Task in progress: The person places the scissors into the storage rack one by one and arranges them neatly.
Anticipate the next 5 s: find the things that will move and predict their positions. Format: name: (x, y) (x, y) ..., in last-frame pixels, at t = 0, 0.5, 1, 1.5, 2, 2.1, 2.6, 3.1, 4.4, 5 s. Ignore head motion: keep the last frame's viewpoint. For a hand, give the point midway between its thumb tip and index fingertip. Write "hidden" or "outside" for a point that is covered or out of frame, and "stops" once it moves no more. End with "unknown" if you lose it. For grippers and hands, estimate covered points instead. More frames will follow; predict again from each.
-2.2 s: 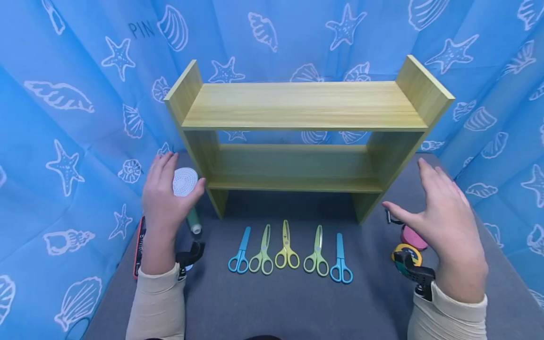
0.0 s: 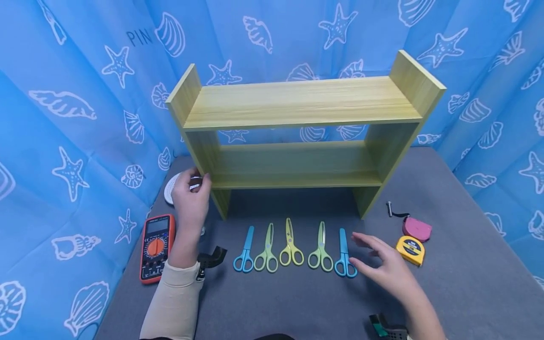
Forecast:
blue scissors: (344, 255) (344, 256) (347, 255) (371, 237) (396, 206) (397, 200) (375, 129) (306, 60) (202, 104) (203, 105)
right hand: (355, 247) (353, 260) (360, 263) (384, 247) (416, 218) (417, 212) (399, 143) (317, 66) (212, 99) (257, 89)

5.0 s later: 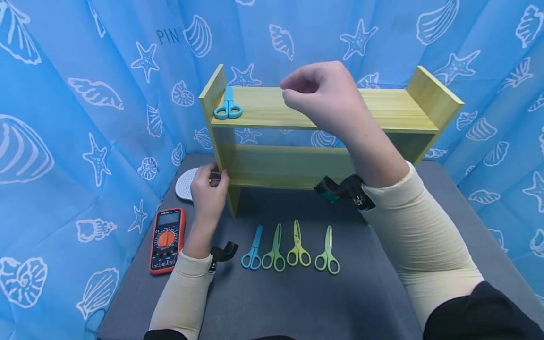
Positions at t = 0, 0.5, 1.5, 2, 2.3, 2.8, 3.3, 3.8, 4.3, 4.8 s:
light green scissors: (327, 252) (327, 252) (327, 252) (329, 252) (329, 250) (346, 246) (371, 229) (393, 190) (379, 123) (313, 79)
right hand: (289, 92) (329, 136) (336, 240) (340, 260) (342, 264) (362, 259) (391, 244) (415, 203) (398, 137) (335, 89)

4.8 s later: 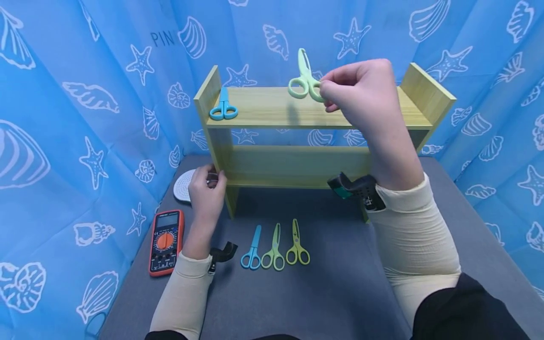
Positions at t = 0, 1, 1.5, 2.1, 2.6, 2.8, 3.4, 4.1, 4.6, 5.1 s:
light green scissors: (306, 78) (252, 105) stops
yellow scissors: (297, 245) (297, 245) (297, 245) (297, 245) (297, 245) (297, 245) (297, 245) (299, 246) (324, 243) (364, 230)
right hand: (328, 88) (273, 111) (296, 102) (344, 139) (345, 181) (337, 197) (314, 235) (314, 256) (339, 254) (383, 241)

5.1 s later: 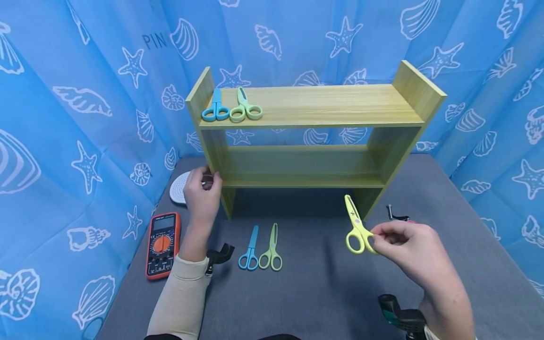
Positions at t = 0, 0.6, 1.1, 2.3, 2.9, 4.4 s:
yellow scissors: (358, 228) (408, 162) (347, 94) (279, 105) stops
right hand: (377, 239) (432, 173) (370, 102) (315, 100) (362, 137) (286, 251)

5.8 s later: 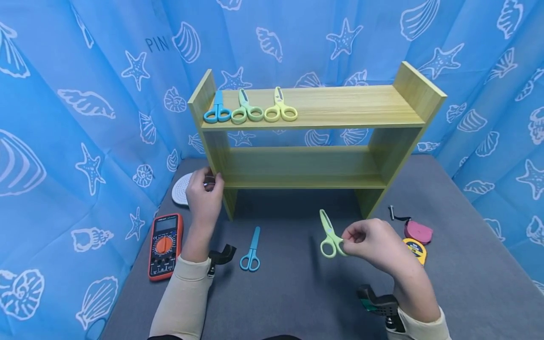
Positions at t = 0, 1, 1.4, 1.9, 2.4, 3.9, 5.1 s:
light green scissors: (331, 235) (399, 158) (363, 108) (320, 101) (315, 105) stops
right hand: (351, 246) (420, 171) (383, 116) (340, 104) (342, 101) (332, 203) (265, 252)

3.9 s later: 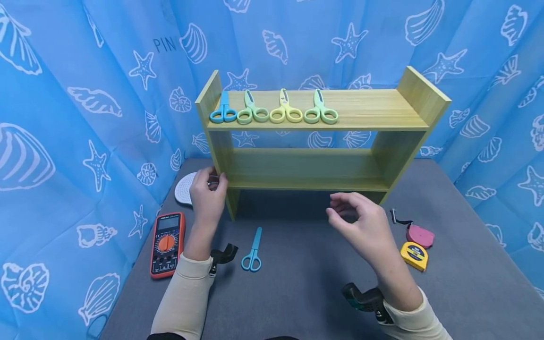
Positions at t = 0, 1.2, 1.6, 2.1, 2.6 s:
blue scissors: (254, 250) (254, 250) (253, 250) (269, 256) hidden
right hand: (336, 205) (267, 253) (264, 263) (286, 268) unknown

